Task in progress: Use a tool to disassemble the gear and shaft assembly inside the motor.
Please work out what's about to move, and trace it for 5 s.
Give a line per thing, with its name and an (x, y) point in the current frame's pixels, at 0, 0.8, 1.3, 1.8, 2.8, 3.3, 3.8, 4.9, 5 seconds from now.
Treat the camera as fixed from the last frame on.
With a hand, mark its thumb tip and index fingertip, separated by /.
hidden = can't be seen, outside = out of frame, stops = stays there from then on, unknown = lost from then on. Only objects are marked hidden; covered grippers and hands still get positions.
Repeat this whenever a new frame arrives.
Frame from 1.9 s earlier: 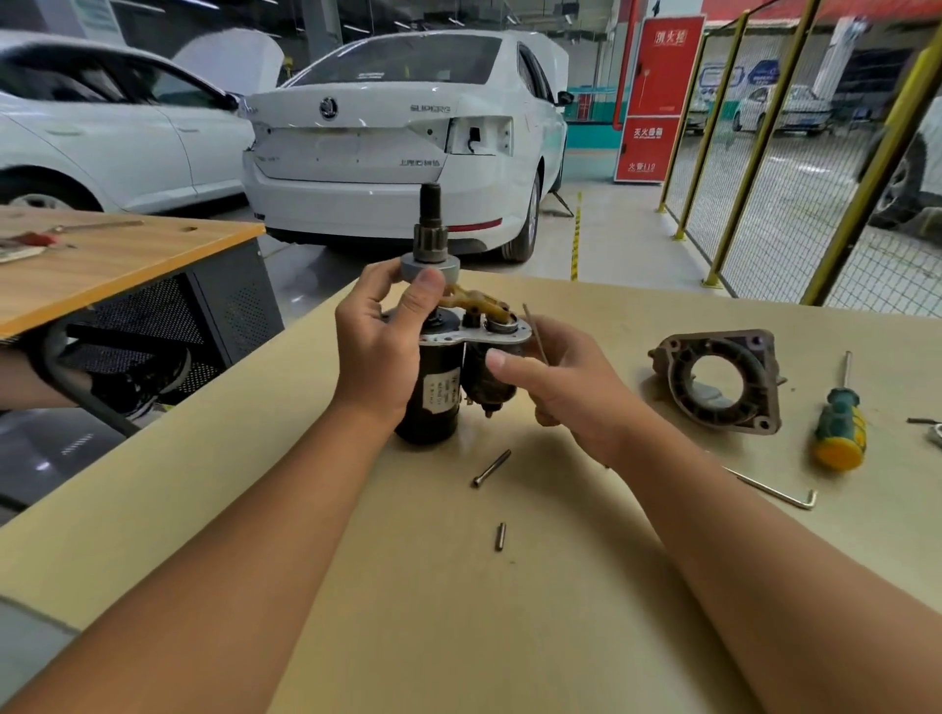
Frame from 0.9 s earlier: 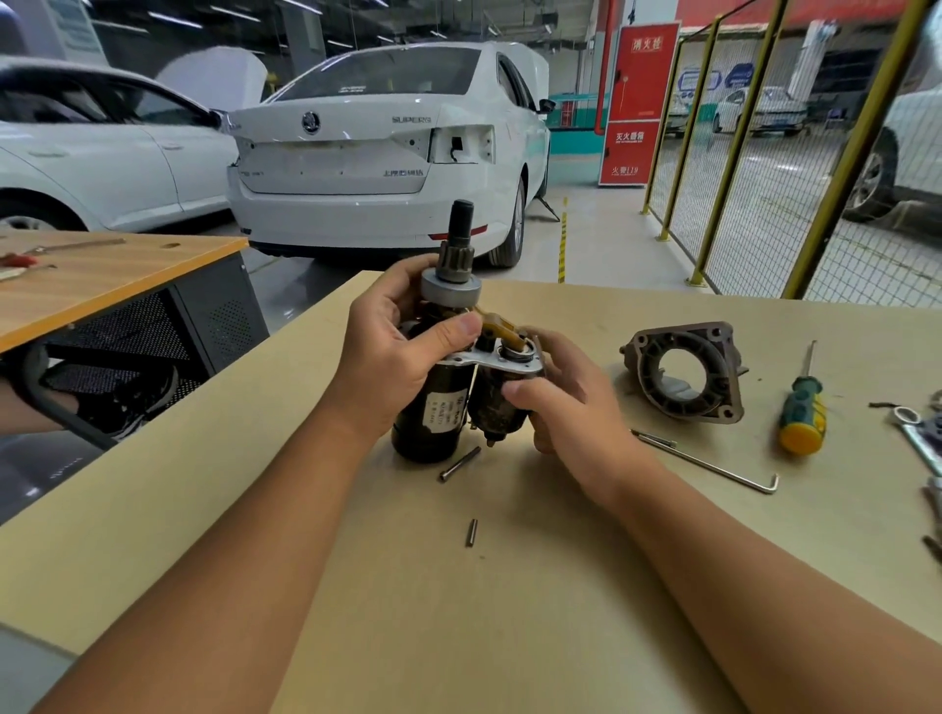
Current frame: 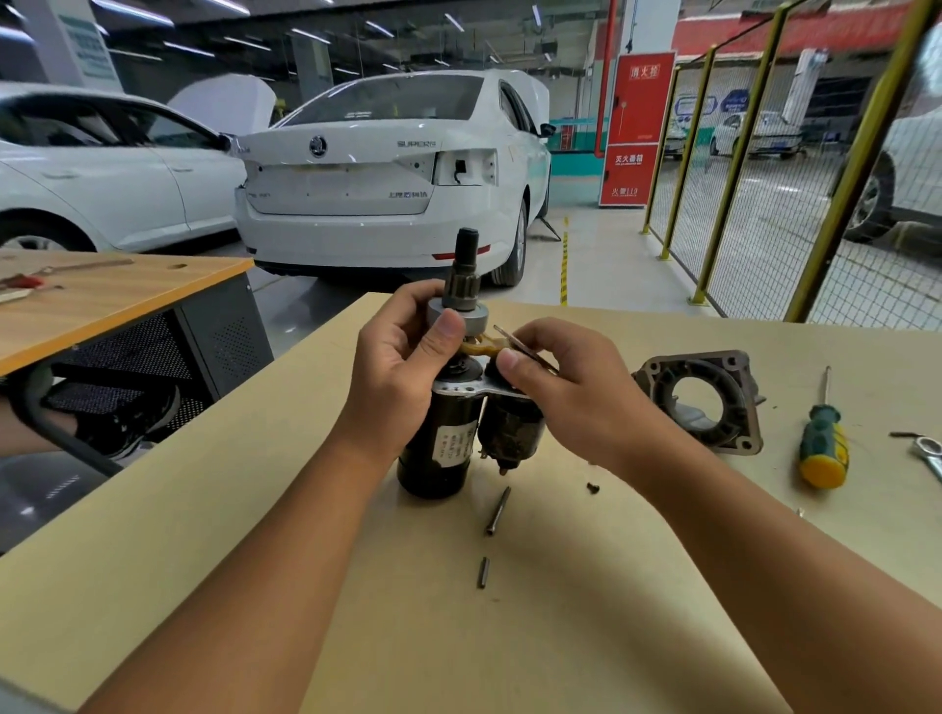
gear and shaft assembly with metal plate: (458, 317) (451, 323) (450, 335) (473, 327) (454, 333) (474, 339) (478, 333) (468, 332) (456, 326)
small black solenoid: (509, 430) (508, 429) (513, 431) (511, 430) (517, 442) (509, 457) (511, 458) (509, 451) (506, 447)
yellowish fork lever: (481, 347) (505, 353) (505, 354) (515, 358) (514, 375) (489, 370) stops
L-shaped hex key: (524, 349) (553, 425) (557, 410) hidden hidden hidden (531, 378) (511, 336) (532, 362)
left hand: (455, 307)/(462, 292) (469, 329)/(457, 298) (485, 358)/(453, 279) (486, 375)/(498, 318) (501, 367)/(483, 323) (494, 300)/(494, 317) (494, 284)/(501, 312) (485, 271)/(498, 308) (469, 263)/(490, 300)
right hand: (500, 349)/(498, 359) (485, 443)/(493, 393) (480, 435)/(513, 346) (482, 434)/(509, 369) (494, 453)/(503, 383) (486, 379)/(496, 365) (493, 378)/(503, 378) (445, 371)/(462, 352) (472, 398)/(483, 335)

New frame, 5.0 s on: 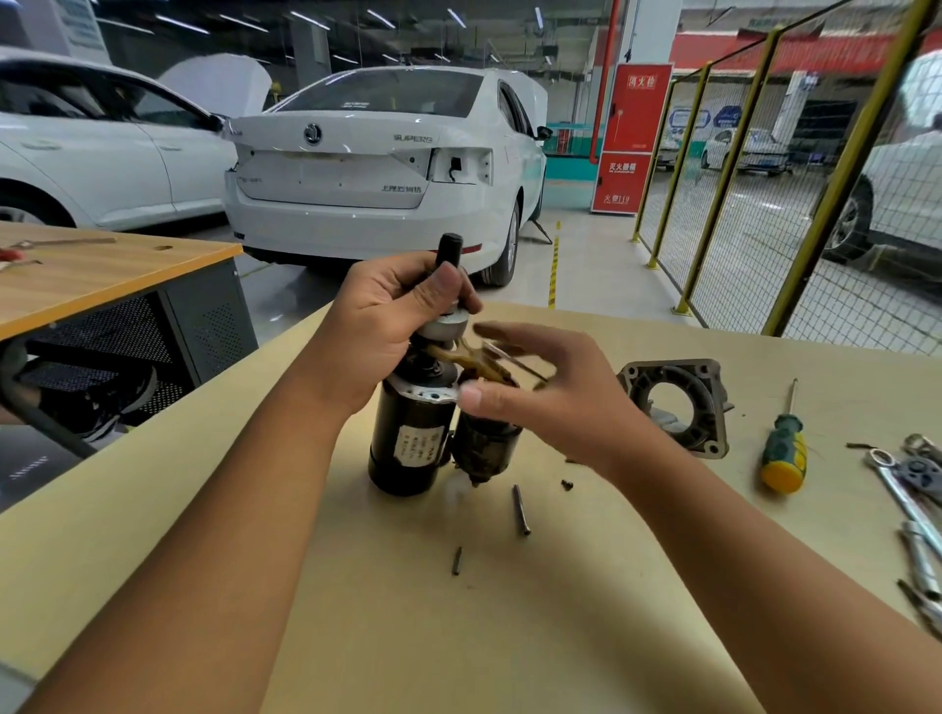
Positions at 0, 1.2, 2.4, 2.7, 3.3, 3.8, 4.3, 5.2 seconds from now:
black cylindrical motor body with white label: (412, 440) (453, 437) (450, 438) (454, 437) (458, 433) (459, 432) (372, 388) (376, 424)
gear and shaft assembly with metal plate: (443, 322) (425, 318) (426, 308) (427, 307) (432, 309) (426, 310) (299, 301) (399, 302)
small black solenoid: (486, 442) (519, 415) (520, 414) (524, 415) (522, 422) (524, 410) (417, 346) (448, 424)
yellowish fork lever: (471, 361) (483, 331) (471, 335) (475, 335) (488, 335) (485, 332) (356, 299) (445, 347)
metal solenoid plunger: hidden (506, 350) (506, 355) (512, 356) (515, 357) (512, 351) (387, 309) (460, 373)
L-shaped hex key: (515, 361) hidden hidden hidden hidden (581, 437) (429, 488) (588, 466)
long dark bolt: (521, 509) (521, 509) (521, 509) (521, 509) (521, 509) (521, 509) (540, 501) (574, 486)
left hand: (459, 262)/(477, 299) (450, 346)/(446, 283) (442, 296)/(438, 265) (444, 297)/(438, 265) (464, 314)/(457, 262) (464, 322)/(463, 324) (337, 294)/(328, 300) (429, 325)/(424, 313)
right hand: (455, 392)/(469, 333) (487, 401)/(500, 362) (487, 412)/(524, 358) (495, 414)/(531, 346) (518, 393)/(528, 348) (579, 443)/(581, 454) (417, 525)/(458, 508) (584, 497)/(609, 509)

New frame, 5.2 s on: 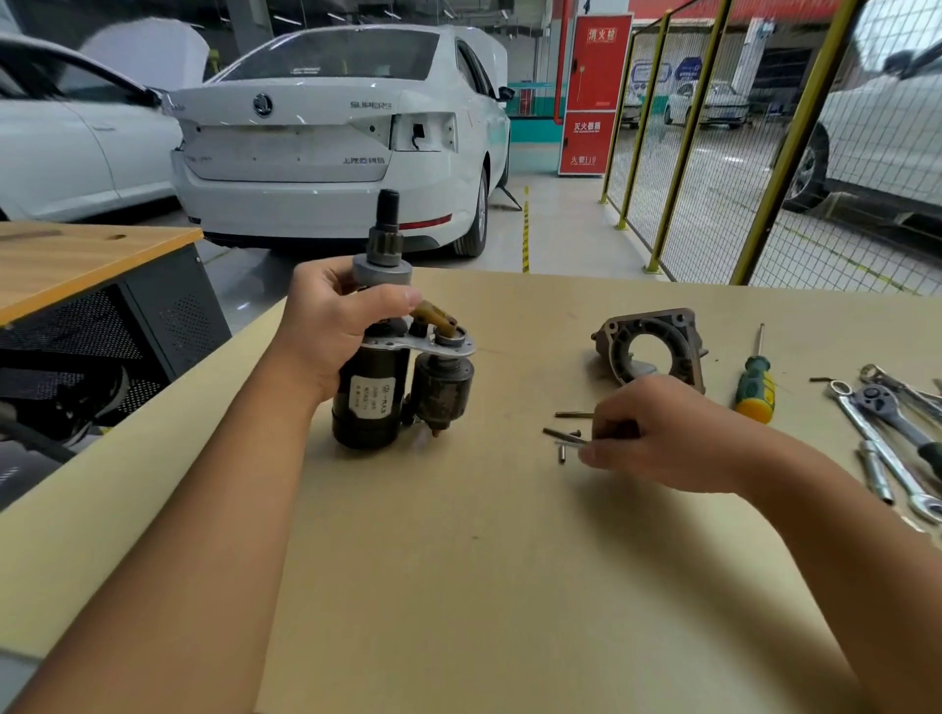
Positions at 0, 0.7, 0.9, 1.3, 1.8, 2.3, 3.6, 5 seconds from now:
black cylindrical motor body with white label: (371, 395) (402, 421) (397, 421) (395, 419) (396, 405) (401, 407) (439, 407) (453, 408)
gear and shaft assembly with metal plate: (383, 272) (496, 341) (493, 343) (486, 336) (434, 292) (428, 289) (416, 294) (446, 309)
small black solenoid: (442, 389) (471, 433) (469, 433) (465, 433) (466, 414) (468, 416) (495, 380) (531, 361)
yellowish fork lever: (433, 314) (527, 391) (524, 394) (491, 366) (452, 331) (446, 327) (451, 314) hidden
metal solenoid plunger: (449, 339) (510, 414) (508, 416) hidden hidden hidden (484, 339) (473, 304)
L-shaped hex key: (578, 415) (628, 487) stops
left hand: (415, 293)/(408, 282) (518, 389)/(513, 353) (510, 399)/(510, 352) (506, 372)/(505, 325) (449, 308)/(459, 287) (446, 295)/(456, 280) (426, 263)/(397, 209) (472, 286)/(470, 292)
right hand: (575, 446)/(599, 455) (603, 316)/(583, 283) (515, 335)/(519, 325) (492, 392)/(494, 381) (458, 339)/(470, 339) (452, 339)/(459, 323) (454, 378)/(450, 350) (471, 365)/(520, 297)

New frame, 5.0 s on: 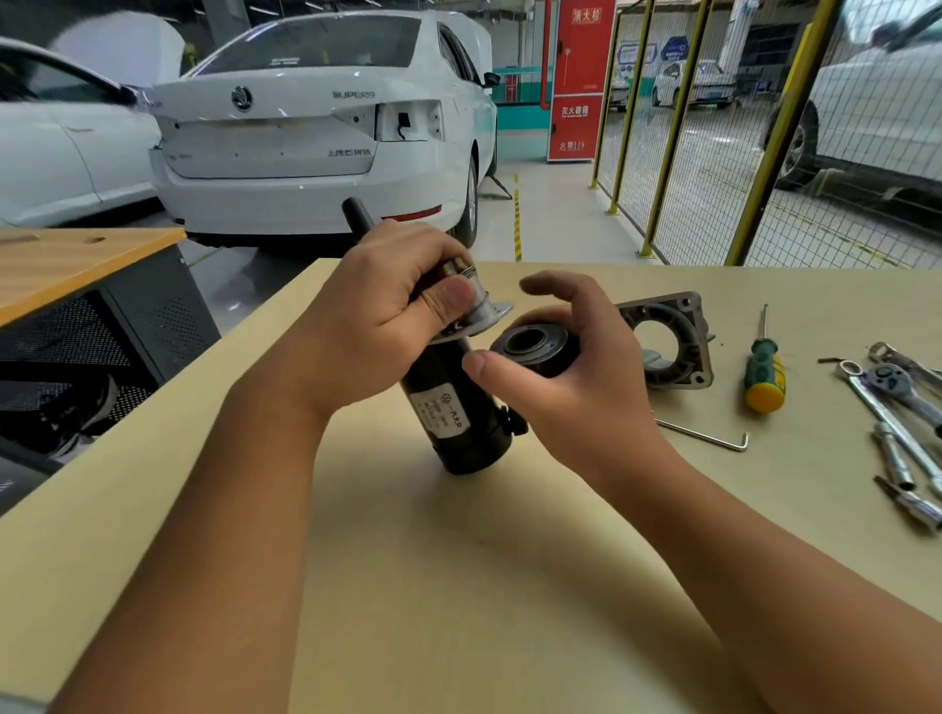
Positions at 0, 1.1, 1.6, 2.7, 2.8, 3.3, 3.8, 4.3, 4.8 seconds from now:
black cylindrical motor body with white label: (455, 408) (449, 394) (440, 400) (450, 417) (450, 414) (470, 429) stops
gear and shaft assembly with metal plate: (442, 302) (400, 304) (397, 327) (378, 362) (386, 361) (401, 300) (446, 292) (536, 342) (651, 348)
small black solenoid: (536, 355) (537, 342) (495, 362) (487, 362) stops
yellowish fork lever: hidden hidden hidden hidden hidden hidden hidden (484, 304) (441, 329)
metal solenoid plunger: (471, 296) (431, 285) (420, 307) (390, 317) (400, 314) (408, 244) (434, 228) (471, 238) (429, 357)
left hand: (469, 277)/(466, 282) (421, 250)/(422, 269) (397, 273)/(414, 301) (350, 294)/(348, 342) (358, 290)/(363, 333) (347, 217)/(376, 245) (385, 215)/(428, 231) (441, 205)/(484, 257) (439, 356)/(436, 336)
right hand: (471, 361)/(521, 286) (511, 299)/(520, 306) (458, 333)/(467, 337) (429, 441)/(462, 401) (422, 424)/(456, 381) (367, 356)/(408, 281) (420, 346)/(454, 295) (518, 378)/(545, 314) (698, 328)/(645, 320)

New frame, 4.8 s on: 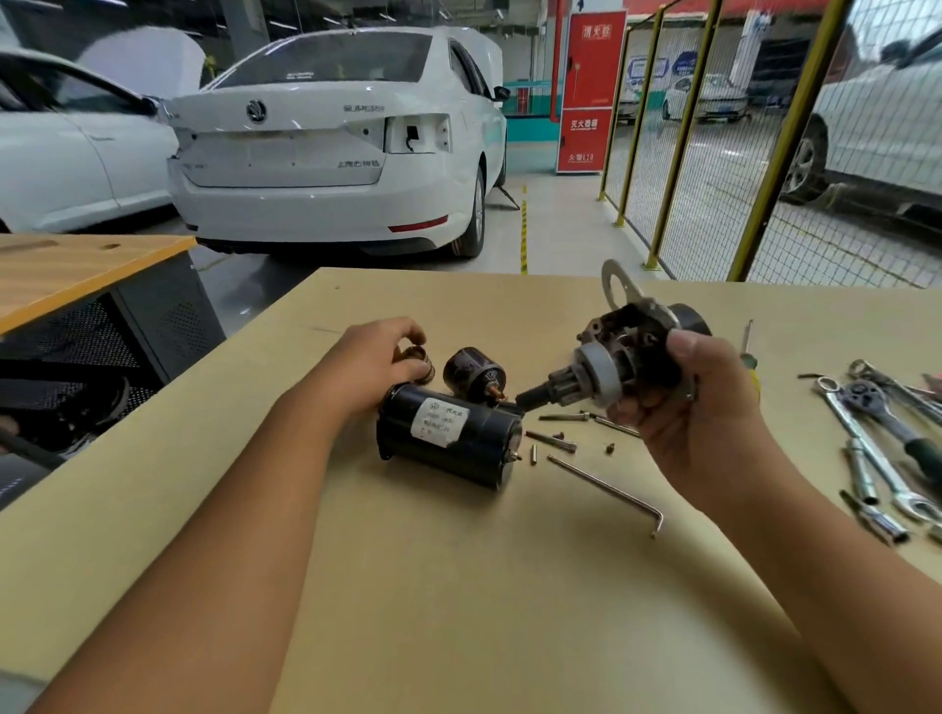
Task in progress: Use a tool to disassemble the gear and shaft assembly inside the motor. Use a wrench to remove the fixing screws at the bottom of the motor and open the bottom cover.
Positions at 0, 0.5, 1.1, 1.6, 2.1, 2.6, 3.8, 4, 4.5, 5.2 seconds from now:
black cylindrical motor body with white label: (449, 434) (449, 434) (449, 434) (449, 434) (449, 434) (449, 434) (449, 434) (449, 434) (472, 441) (446, 390)
gear and shaft assembly with metal plate: (618, 361) (625, 370) (626, 369) (641, 362) (650, 356) (618, 374) (379, 318) (388, 312) stops
yellowish fork lever: (422, 339) (402, 353) hidden hidden hidden (383, 390) (383, 390) (383, 390) hidden hidden
metal solenoid plunger: (417, 365) (410, 368) (392, 371) (403, 370) (434, 376) (434, 376) (434, 376) (434, 376) hidden hidden
coil spring: hidden hidden hidden (428, 366) (441, 363) (441, 363) (456, 345) (471, 350) (514, 364) (514, 364)
left hand: (425, 365)/(423, 345) (407, 364)/(406, 344) (368, 381)/(374, 372) (421, 372)/(376, 385) (395, 353)/(380, 352) (431, 319)/(428, 331) (359, 294)/(352, 267) (389, 296)/(381, 300) (472, 502)/(499, 408) (462, 408)/(472, 342)
right hand: (659, 343)/(615, 334) (679, 333)/(619, 329) (678, 330)/(616, 335) (694, 323)/(635, 325) (708, 320)/(649, 321) (668, 339)/(624, 336) (455, 326)/(465, 335) (481, 332)/(494, 339) (505, 350)/(506, 352) (608, 426)/(620, 423)

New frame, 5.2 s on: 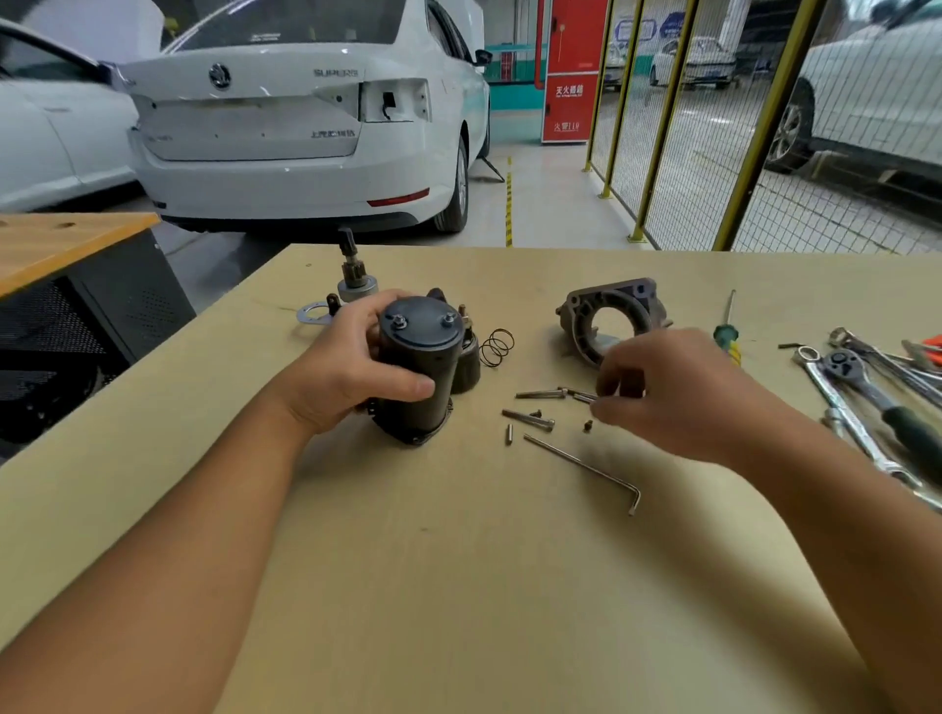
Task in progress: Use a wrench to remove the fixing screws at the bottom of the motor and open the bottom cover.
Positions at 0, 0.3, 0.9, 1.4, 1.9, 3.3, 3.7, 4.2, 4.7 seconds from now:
black cylindrical motor body with white label: (417, 371) (420, 375) (412, 412) (400, 411) stops
small black solenoid: (465, 361) (470, 362) (480, 404) (476, 405) (474, 407) (493, 408) stops
silver combination wrench: (851, 421) (851, 421) (851, 421) (851, 421) (851, 421) (809, 343) (579, 348) (535, 367) (535, 380)
left hand: (430, 390)/(443, 320) (450, 365)/(452, 293) (430, 389)/(471, 361) (431, 279)/(447, 330) (422, 328)/(434, 357) (433, 346)/(481, 330) (429, 312)/(475, 331) (447, 294)/(488, 321) (429, 289)/(487, 326)
right hand: (585, 404)/(597, 401) (675, 318)/(674, 331) (488, 390)/(473, 346) (470, 362)/(482, 367) (472, 361)/(473, 359) (821, 354)/(837, 357) (600, 347)/(575, 330) (550, 373)/(525, 363) (534, 354)/(537, 372)

